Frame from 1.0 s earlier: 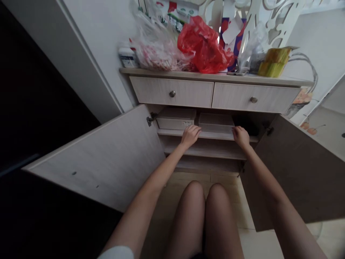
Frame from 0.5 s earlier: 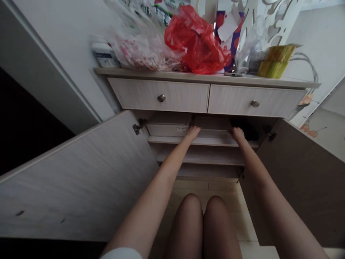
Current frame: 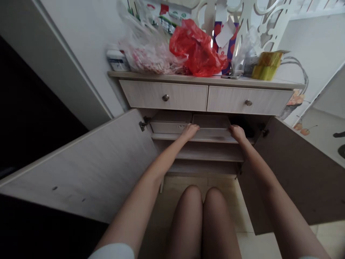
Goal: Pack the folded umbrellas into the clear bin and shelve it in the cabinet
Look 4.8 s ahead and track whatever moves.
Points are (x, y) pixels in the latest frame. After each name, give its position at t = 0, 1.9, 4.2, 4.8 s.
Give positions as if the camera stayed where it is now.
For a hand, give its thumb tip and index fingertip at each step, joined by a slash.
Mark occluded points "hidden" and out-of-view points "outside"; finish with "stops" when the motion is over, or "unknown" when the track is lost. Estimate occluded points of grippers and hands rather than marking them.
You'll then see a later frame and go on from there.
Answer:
clear plastic bin: (212, 126) hidden (205, 187) (206, 188)
dark folded umbrella: hidden (230, 130) (200, 180) (200, 180)
navy blue folded umbrella: hidden (240, 128) (242, 132) (220, 180)
right hand: (228, 130)/(229, 131) (232, 139)/(235, 133) (242, 139)/(244, 138) (229, 182)/(225, 177)

